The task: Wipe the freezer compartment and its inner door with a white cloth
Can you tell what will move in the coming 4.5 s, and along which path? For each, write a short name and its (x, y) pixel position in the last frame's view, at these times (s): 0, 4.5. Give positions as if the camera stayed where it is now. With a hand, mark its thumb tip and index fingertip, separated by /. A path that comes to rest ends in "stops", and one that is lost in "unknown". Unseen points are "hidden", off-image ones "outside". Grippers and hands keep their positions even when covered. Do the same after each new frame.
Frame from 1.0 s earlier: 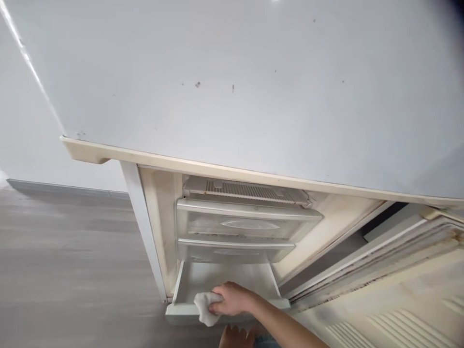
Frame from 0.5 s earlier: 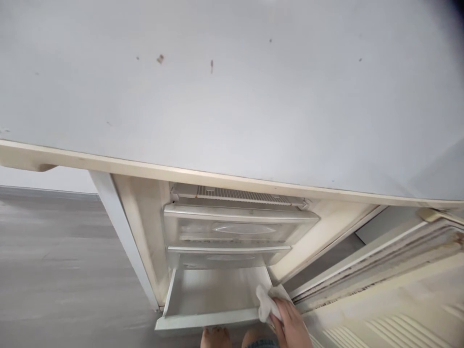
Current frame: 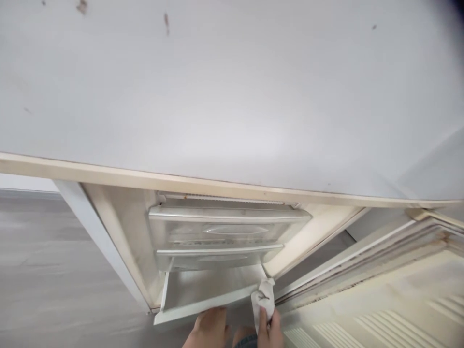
white cloth: (263, 302) (235, 288)
translucent plastic freezer drawer: (209, 293) (212, 277)
right hand: (266, 307)/(265, 304) (243, 293)/(222, 291)

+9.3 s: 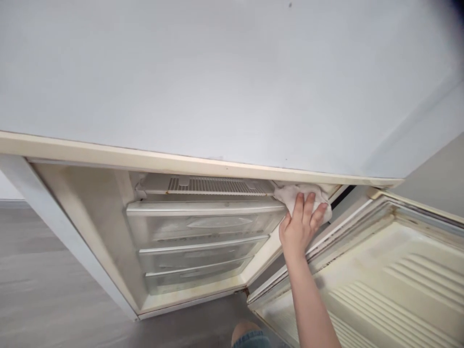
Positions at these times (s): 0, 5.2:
white cloth: (303, 200) outside

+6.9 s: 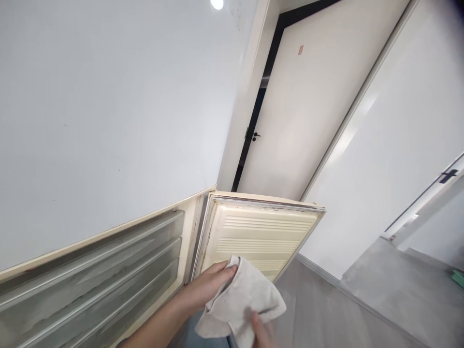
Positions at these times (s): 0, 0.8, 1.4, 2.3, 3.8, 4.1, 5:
white cloth: (241, 302) (233, 215) (273, 225) (222, 223) (310, 256) (272, 247) hidden
left hand: (238, 265)/(244, 266) (245, 193)/(237, 199) (245, 193)/(236, 199) unknown
right hand: (255, 301)/(244, 290) (229, 229)/(232, 208) (267, 228)/(271, 217) (210, 234)/(212, 215) (295, 252)/(317, 250) (256, 247)/(276, 240) unknown

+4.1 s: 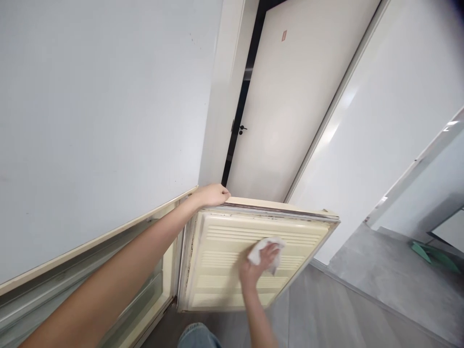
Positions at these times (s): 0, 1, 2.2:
white cloth: (265, 253) hidden (274, 259)

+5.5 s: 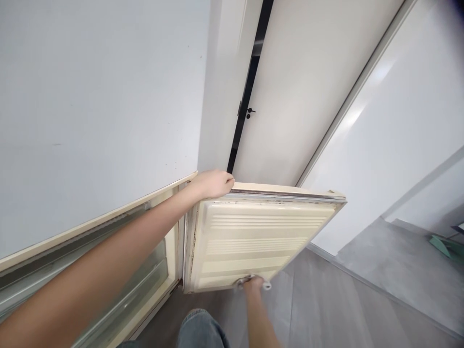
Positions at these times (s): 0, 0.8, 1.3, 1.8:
white cloth: hidden (226, 294) (252, 268) (285, 233)

